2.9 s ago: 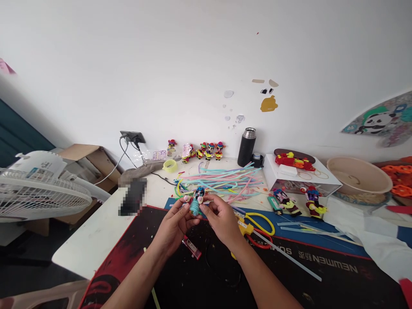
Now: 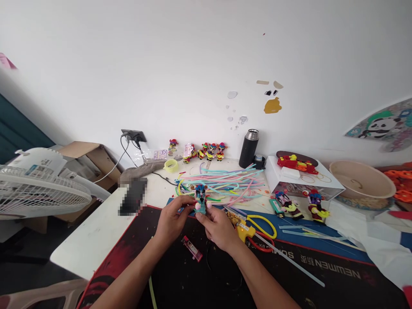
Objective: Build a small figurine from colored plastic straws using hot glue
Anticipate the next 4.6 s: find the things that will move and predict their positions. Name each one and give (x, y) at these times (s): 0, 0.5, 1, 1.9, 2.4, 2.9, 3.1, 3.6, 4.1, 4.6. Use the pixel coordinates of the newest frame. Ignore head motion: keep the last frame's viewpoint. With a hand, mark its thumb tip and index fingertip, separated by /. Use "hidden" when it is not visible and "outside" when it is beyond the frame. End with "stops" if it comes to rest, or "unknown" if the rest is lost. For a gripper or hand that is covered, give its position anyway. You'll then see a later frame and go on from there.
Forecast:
left hand: (193, 205)/(197, 203) (195, 205)/(197, 204) (194, 205)/(193, 204) (198, 203)/(202, 207) (198, 205)/(201, 209) (200, 200)/(200, 202) (198, 198)/(199, 203) (199, 202)/(196, 199) (200, 205)/(198, 201) (203, 206)/(197, 200)

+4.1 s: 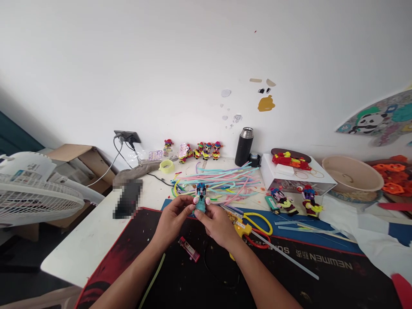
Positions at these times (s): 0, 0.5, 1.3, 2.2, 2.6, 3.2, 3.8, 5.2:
right hand: (193, 209)/(194, 213) (192, 215)/(195, 217) (202, 200)/(202, 203) (203, 199)/(202, 201) (202, 199)/(201, 200) (199, 204)/(201, 199) (201, 202)/(202, 199) (203, 201)/(203, 201)

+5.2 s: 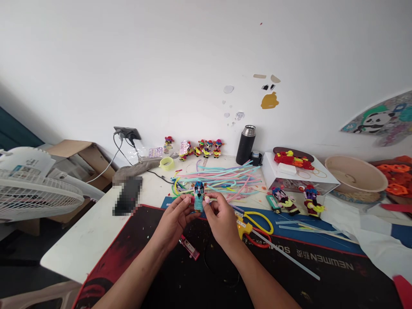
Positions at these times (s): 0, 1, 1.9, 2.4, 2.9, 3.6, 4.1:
small teal figurine with blue hat: (199, 197) (201, 195) (200, 194) (203, 180) (207, 182) (208, 185) (207, 186)
left hand: (191, 198)/(192, 197) (197, 202)/(194, 197) (202, 205)/(193, 198) (204, 189)/(196, 183) (209, 191)/(202, 185) (207, 194)/(202, 187) (201, 194)/(201, 188)

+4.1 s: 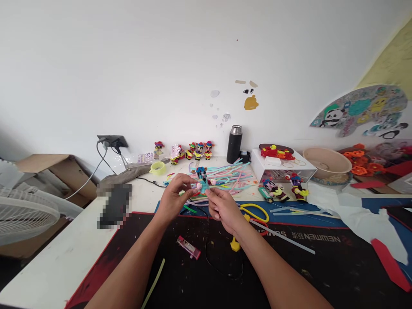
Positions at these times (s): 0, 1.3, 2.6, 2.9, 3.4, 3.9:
small teal figurine with blue hat: (203, 180) (202, 183) (202, 182) (189, 177) (196, 179) (201, 183)
left hand: (198, 189)/(197, 183) (196, 187)/(196, 188) (205, 192)/(205, 191) (197, 184)/(196, 186) (201, 188)/(198, 184) (205, 193)/(201, 190)
right hand: (204, 188)/(208, 196) (200, 193)/(202, 199) (201, 191)/(201, 198) (202, 190)/(202, 195) (210, 185)/(213, 183) (212, 185)/(211, 188)

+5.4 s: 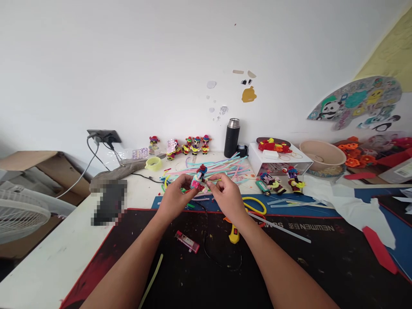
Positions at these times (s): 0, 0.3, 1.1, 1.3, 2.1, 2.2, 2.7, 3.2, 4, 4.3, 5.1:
small teal figurine with blue hat: (199, 178) (201, 180) (199, 178) (192, 173) (197, 176) (198, 177) (200, 178) (203, 182) (192, 172) stops
right hand: (208, 181)/(210, 182) (209, 182)/(210, 185) (216, 180)/(218, 183) unknown

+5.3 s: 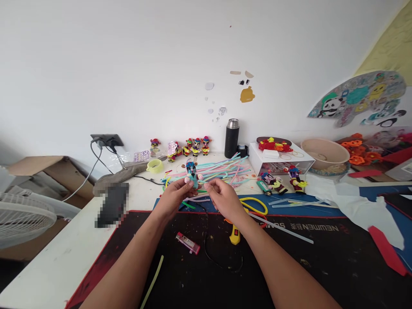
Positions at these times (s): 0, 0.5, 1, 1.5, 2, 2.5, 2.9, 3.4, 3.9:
right hand: (204, 183)/(206, 191) (204, 185)/(205, 189) (204, 187)/(202, 181) (203, 189)/(201, 183) (203, 190)/(201, 183) (203, 189)/(201, 183) (203, 188)/(202, 182) (203, 187)/(202, 183) (196, 190)/(198, 191)

